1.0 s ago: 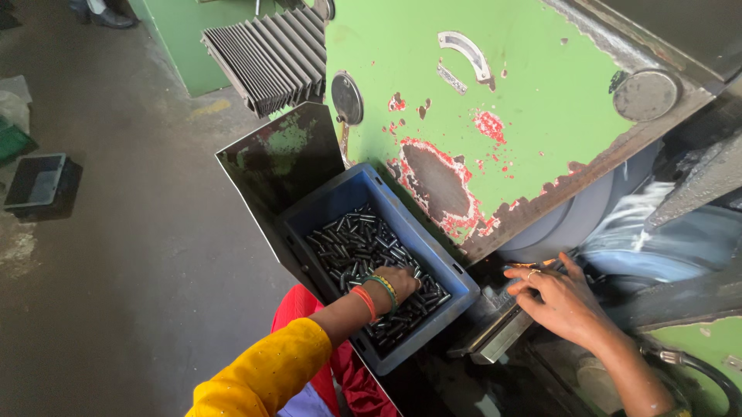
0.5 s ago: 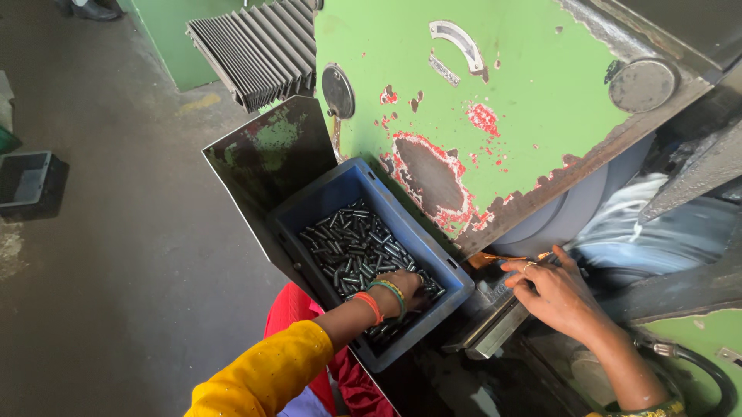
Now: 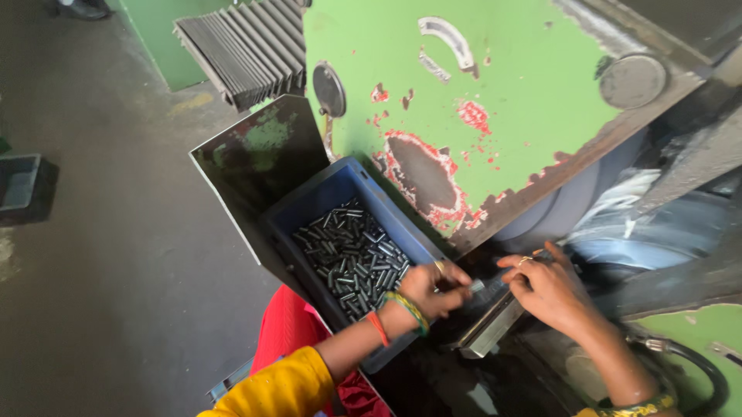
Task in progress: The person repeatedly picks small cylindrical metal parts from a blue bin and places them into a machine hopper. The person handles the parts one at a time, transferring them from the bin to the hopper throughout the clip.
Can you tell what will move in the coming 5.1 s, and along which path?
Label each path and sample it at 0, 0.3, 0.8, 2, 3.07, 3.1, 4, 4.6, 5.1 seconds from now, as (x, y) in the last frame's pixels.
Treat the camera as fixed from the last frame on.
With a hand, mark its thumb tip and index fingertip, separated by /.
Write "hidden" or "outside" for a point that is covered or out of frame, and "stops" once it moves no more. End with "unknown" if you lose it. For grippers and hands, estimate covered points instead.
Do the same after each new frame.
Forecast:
small cylindrical metal pin: hidden hidden hidden hidden hidden hidden hidden (459, 301) (508, 297)
left hand: (464, 297)/(464, 287) (496, 313)/(496, 302) (423, 281)/(428, 275) (494, 300)/(502, 291) (470, 306)/(470, 294) (479, 309)/(478, 299) (388, 313)/(394, 305) (451, 310)/(454, 294) (499, 289)/(509, 275)
right hand: (514, 281)/(503, 264) (517, 273)/(503, 263) (512, 292)/(496, 264) (503, 295)/(491, 270) (518, 283)/(502, 266) (519, 282)/(502, 267) (512, 286)/(497, 271) (522, 279)/(505, 264) (510, 280)/(503, 268)

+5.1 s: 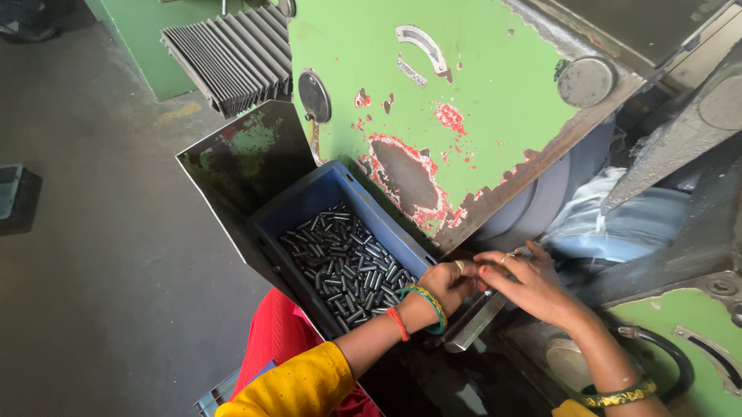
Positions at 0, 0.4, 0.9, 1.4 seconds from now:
left hand: (478, 285)/(488, 271) (384, 308)/(386, 302) (367, 315)/(373, 302) (472, 304)/(475, 293)

